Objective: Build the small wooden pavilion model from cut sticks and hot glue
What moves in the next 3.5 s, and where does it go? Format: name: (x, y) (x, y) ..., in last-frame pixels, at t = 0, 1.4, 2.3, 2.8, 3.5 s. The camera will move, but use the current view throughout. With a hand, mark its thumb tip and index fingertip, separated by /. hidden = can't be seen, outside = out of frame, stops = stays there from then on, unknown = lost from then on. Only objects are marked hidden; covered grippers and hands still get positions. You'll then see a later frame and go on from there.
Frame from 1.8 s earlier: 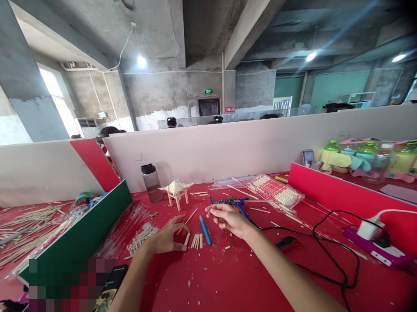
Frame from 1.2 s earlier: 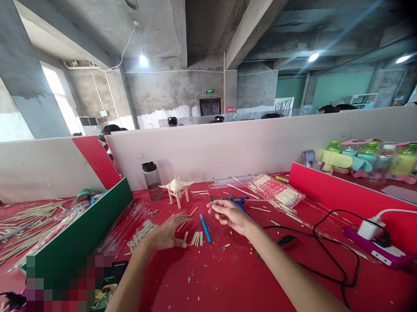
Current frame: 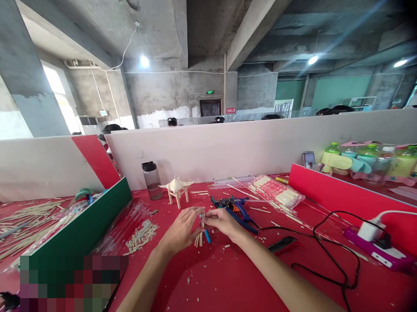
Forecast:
left hand: (203, 229)/(205, 211) (185, 247)/(198, 234) (182, 247)/(195, 230) (185, 249)/(195, 230) (179, 246)/(189, 223)

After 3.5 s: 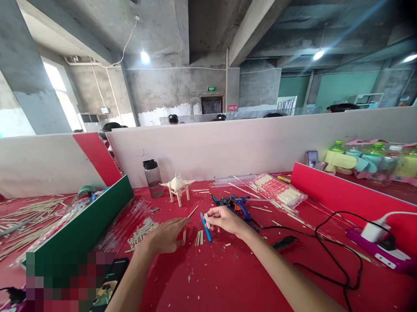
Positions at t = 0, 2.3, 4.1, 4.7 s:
right hand: (204, 218)/(207, 223) (194, 248)/(190, 252) (198, 232)/(197, 236) (199, 216)/(201, 219)

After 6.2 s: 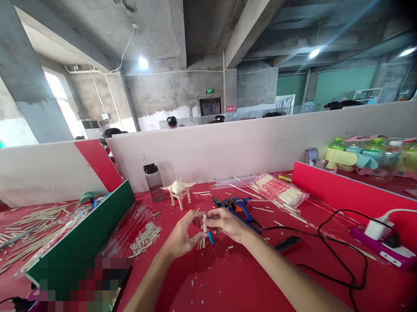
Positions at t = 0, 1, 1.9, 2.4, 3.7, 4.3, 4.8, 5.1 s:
blue hot glue gun: (242, 205) (242, 205) (242, 205) (240, 204) (223, 199) stops
pair of short wooden sticks: (205, 224) (206, 224) (199, 216) (193, 211) stops
left hand: (207, 233)/(205, 217) (208, 233)/(207, 217) (199, 223)/(198, 211) (195, 217)/(193, 208) stops
right hand: (204, 223)/(205, 224) (206, 222)/(204, 222) (220, 200)/(220, 204) (238, 211)/(248, 217) (218, 202)/(224, 213) (218, 203)/(226, 214) unknown

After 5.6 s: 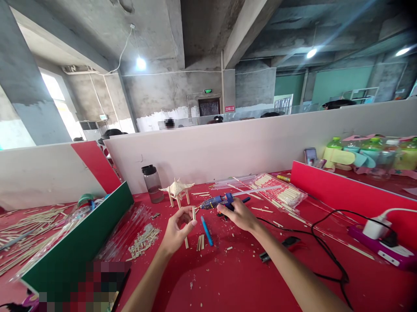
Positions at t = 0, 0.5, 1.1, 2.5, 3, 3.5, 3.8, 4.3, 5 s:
blue hot glue gun: (222, 202) (221, 203) (221, 203) (221, 201) (225, 199) (230, 197) (236, 201) (238, 205) (238, 205)
pair of short wooden sticks: (194, 214) (194, 214) (194, 214) (194, 214) (193, 212) (187, 210) (191, 212) (195, 215) (202, 221)
left hand: (196, 220)/(194, 211) (196, 220)/(195, 211) (196, 220)/(194, 211) (196, 220)/(195, 211) (195, 219)/(193, 211) (189, 214)/(189, 208) (193, 217)/(192, 210) (197, 221)/(195, 212) (203, 229)/(203, 214)
right hand: (217, 205)/(222, 214) (217, 207)/(225, 216) (217, 208)/(227, 217) (217, 205)/(225, 216) (222, 200)/(224, 211) (231, 208)/(232, 205) (236, 209)/(242, 208) (228, 203)/(231, 203) (208, 218)/(205, 209)

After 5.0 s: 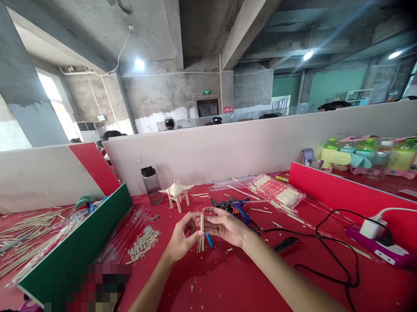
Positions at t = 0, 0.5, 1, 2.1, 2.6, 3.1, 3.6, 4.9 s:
pair of short wooden sticks: (202, 223) (202, 221) (202, 222) (202, 227) (203, 227) (204, 227) (189, 222) (194, 236)
left hand: (204, 231)/(203, 215) (203, 230)/(201, 213) (202, 231)/(199, 210) (202, 236)/(202, 214) (202, 236)/(202, 214) (204, 237)/(202, 214) (191, 225)/(189, 209) (190, 217)/(194, 212)

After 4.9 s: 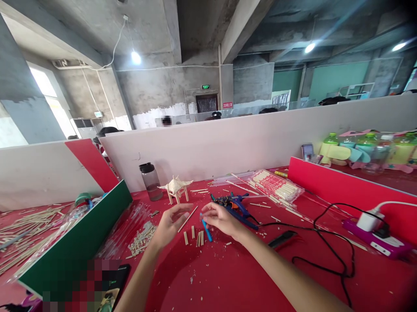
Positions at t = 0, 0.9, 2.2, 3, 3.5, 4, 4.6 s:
pair of short wooden sticks: (198, 239) (199, 239) (203, 220) stops
left hand: (189, 213)/(193, 208) (197, 249)/(204, 229) (203, 229)/(205, 213) (205, 232)/(203, 209) stops
right hand: (202, 219)/(204, 213) (215, 211)/(208, 214) (201, 222)/(202, 222) stops

